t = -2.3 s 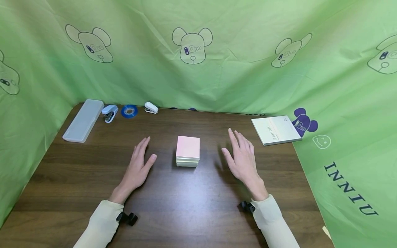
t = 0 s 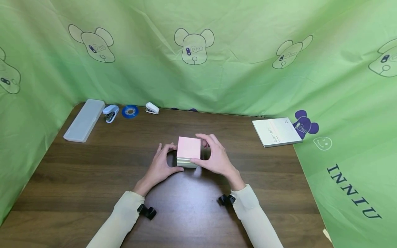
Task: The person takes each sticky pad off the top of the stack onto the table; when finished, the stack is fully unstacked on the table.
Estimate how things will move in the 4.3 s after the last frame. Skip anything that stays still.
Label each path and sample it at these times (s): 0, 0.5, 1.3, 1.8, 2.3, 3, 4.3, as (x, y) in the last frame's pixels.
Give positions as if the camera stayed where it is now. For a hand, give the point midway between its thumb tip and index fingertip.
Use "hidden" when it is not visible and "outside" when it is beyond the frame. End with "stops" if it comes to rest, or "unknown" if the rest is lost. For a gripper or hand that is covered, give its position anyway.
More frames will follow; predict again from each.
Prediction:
pink sticky pad: (189, 148) (189, 148) (189, 147) (190, 147) (190, 148) (194, 149) (208, 139)
right hand: (196, 148) (196, 150) (196, 150) (197, 149) (198, 150) (201, 150) (216, 142)

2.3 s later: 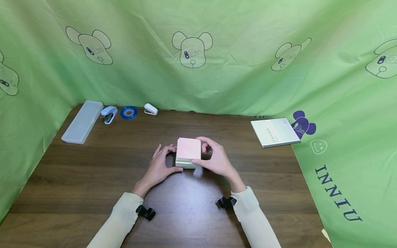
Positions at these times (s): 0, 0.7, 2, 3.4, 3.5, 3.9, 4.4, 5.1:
pink sticky pad: (189, 149) (192, 150) (207, 140) (209, 135) (209, 135) (208, 133) (206, 128) (205, 123)
right hand: (197, 151) (200, 151) (215, 143) (218, 135) (217, 135) (215, 137) (213, 131) (212, 126)

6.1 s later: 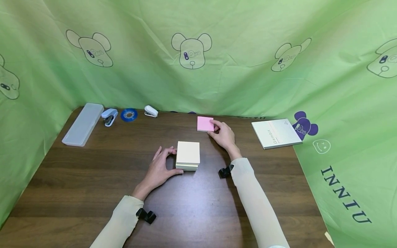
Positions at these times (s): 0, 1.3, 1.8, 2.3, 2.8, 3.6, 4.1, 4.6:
right hand: (212, 126) (212, 130) (208, 136) (204, 143) (197, 151) (195, 154) (194, 155) (197, 153)

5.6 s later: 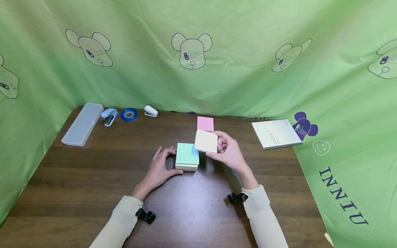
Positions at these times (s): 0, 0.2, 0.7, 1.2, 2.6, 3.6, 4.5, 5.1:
pale yellow sticky pad: (206, 141) (210, 140) (217, 138) (220, 140) (223, 142) (223, 135) (223, 127) (223, 126)
right hand: (212, 145) (216, 143) (223, 141) (226, 142) (228, 145) (228, 139) (228, 130) (228, 130)

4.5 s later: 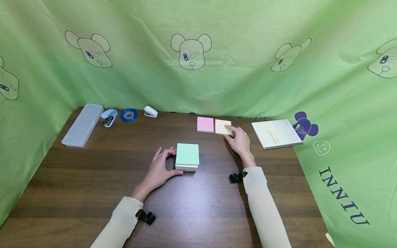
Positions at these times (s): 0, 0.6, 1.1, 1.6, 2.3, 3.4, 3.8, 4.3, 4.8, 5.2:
right hand: (228, 130) (228, 130) (229, 130) (228, 132) (219, 136) (199, 153) (197, 156) stops

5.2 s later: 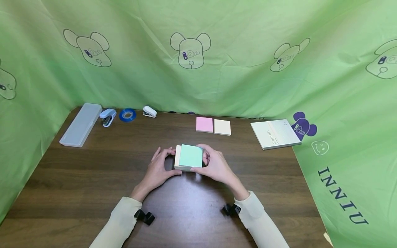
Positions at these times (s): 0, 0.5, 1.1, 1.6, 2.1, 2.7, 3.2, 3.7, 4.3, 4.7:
mint green sticky pad: (191, 156) (193, 154) (199, 151) (210, 147) (222, 143) (232, 141) (239, 141) (240, 142) (241, 137) (241, 136)
right hand: (196, 159) (198, 158) (205, 154) (216, 150) (228, 145) (238, 143) (245, 144) (246, 144) (247, 139) (246, 138)

